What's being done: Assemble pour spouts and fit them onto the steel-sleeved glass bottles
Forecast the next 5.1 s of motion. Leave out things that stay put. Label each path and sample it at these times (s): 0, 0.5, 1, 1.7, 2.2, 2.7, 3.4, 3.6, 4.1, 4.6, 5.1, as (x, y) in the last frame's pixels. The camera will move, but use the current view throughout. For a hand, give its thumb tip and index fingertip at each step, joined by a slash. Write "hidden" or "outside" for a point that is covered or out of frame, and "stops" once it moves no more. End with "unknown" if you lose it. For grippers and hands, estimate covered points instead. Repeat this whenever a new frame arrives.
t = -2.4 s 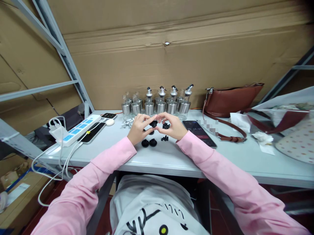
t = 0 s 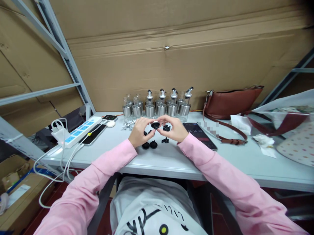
silver pour spout body: (156, 121) (154, 121) (154, 121) (155, 121) (155, 121) (155, 122) (154, 123) (154, 123) (155, 124) (154, 127) (154, 128)
left hand: (154, 129)/(156, 122) (153, 129)/(156, 123) (153, 130)/(155, 123) (154, 129)/(155, 123) (154, 129)/(154, 123) (153, 130)/(154, 125) (152, 132)/(152, 128) (153, 131)/(152, 127) (154, 131)/(152, 127) (152, 134)/(151, 131) (152, 134)/(150, 132)
right hand: (158, 129)/(156, 123) (156, 130)/(156, 123) (157, 130)/(156, 123) (158, 129)/(156, 123) (158, 129)/(157, 123) (158, 130)/(158, 125) (158, 131)/(157, 126) (158, 132)/(156, 125) (159, 132)/(157, 126) (159, 134)/(158, 129) (158, 134)/(160, 130)

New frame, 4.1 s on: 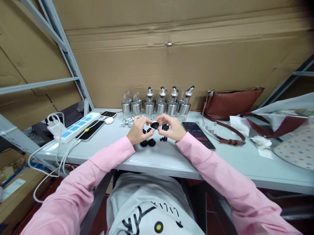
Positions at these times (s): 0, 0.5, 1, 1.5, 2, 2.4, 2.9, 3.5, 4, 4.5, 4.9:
black spout lever cap: hidden hidden hidden hidden (169, 132) (169, 130) (161, 118) (160, 119) (157, 121) (159, 117) (158, 118)
right hand: (158, 130)/(156, 123) (158, 132)/(157, 126) (157, 132)/(159, 127) (155, 125)/(158, 122) (171, 131)/(171, 131) (173, 131)/(173, 132) (162, 122)/(164, 124) (161, 122)/(163, 124) (159, 124)/(161, 127) (161, 121)/(163, 123) (159, 122)/(162, 124)

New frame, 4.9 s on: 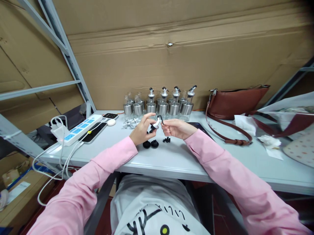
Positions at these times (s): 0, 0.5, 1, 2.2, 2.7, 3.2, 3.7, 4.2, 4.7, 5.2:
silver pour spout body: (157, 123) (156, 123) (157, 124) (158, 131) (158, 131) (158, 130) (158, 129) (158, 127) (160, 127) (167, 116)
black round spout stopper: (154, 128) (154, 128) (154, 129) (155, 136) (155, 135) (155, 135) (154, 133) (154, 132) (155, 130) (164, 120)
black spout lever cap: (161, 119) (161, 119) (161, 119) (160, 125) (160, 125) (159, 124) (160, 123) (161, 120) (162, 121) (171, 111)
left hand: (154, 129)/(156, 124) (156, 129)/(156, 124) (156, 131)/(158, 124) (159, 138)/(156, 135) (158, 137)/(155, 134) (159, 137)/(157, 133) (158, 135)/(156, 131) (160, 133)/(157, 131) (160, 136)/(159, 125) (139, 100)/(137, 93)
right hand: (162, 123)/(165, 125) (161, 123)/(164, 124) (162, 122)/(165, 126) (162, 130)/(158, 129) (161, 130)/(159, 129) (160, 128)/(158, 129) (161, 127)/(158, 128) (160, 127)/(157, 126) (162, 121)/(160, 124) (171, 110)/(168, 114)

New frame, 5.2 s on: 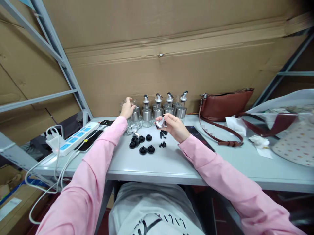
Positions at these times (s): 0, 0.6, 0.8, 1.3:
silver pour spout body: (160, 123) (169, 121) (168, 119) (164, 115)
black round spout stopper: (158, 127) (168, 126) (165, 124) (163, 121)
black spout lever cap: (164, 117) (169, 115) (172, 114) (167, 105)
steel-sleeved glass bottle: (135, 114) (155, 139) (159, 148) (158, 146)
left hand: (135, 107)/(132, 100) (158, 117)/(151, 105) (164, 129)/(158, 118) (165, 132)/(156, 120)
right hand: (164, 116)/(162, 120) (169, 112)/(168, 116) (168, 117)/(172, 110) (164, 105)/(170, 103)

